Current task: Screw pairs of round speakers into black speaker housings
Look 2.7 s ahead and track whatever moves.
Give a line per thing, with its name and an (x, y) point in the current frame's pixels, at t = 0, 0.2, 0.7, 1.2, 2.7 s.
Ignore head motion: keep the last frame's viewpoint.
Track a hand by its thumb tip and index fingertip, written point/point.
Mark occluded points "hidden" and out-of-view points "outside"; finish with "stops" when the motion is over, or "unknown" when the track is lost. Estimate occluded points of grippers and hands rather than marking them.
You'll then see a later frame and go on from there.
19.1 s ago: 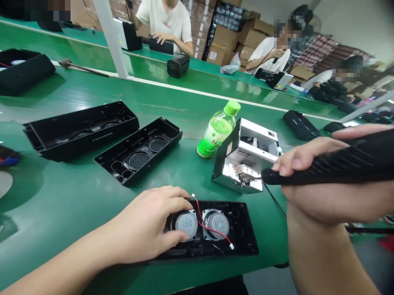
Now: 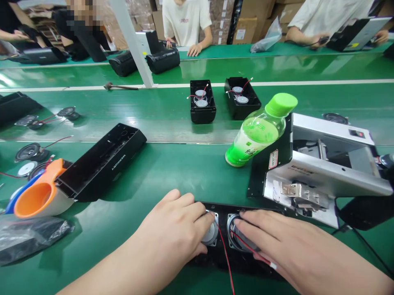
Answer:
round speaker with red wire: (206, 229) (205, 230) (204, 231) (205, 229) (202, 221)
left hand: (203, 249)/(209, 223) (200, 243)/(209, 220) (200, 243)/(209, 224) (201, 240)/(212, 221) (206, 232)/(215, 214)
right hand: (262, 246)/(230, 229) (267, 252)/(236, 231) (266, 250)/(236, 228) (266, 250)/(236, 226) (384, 227)/outside

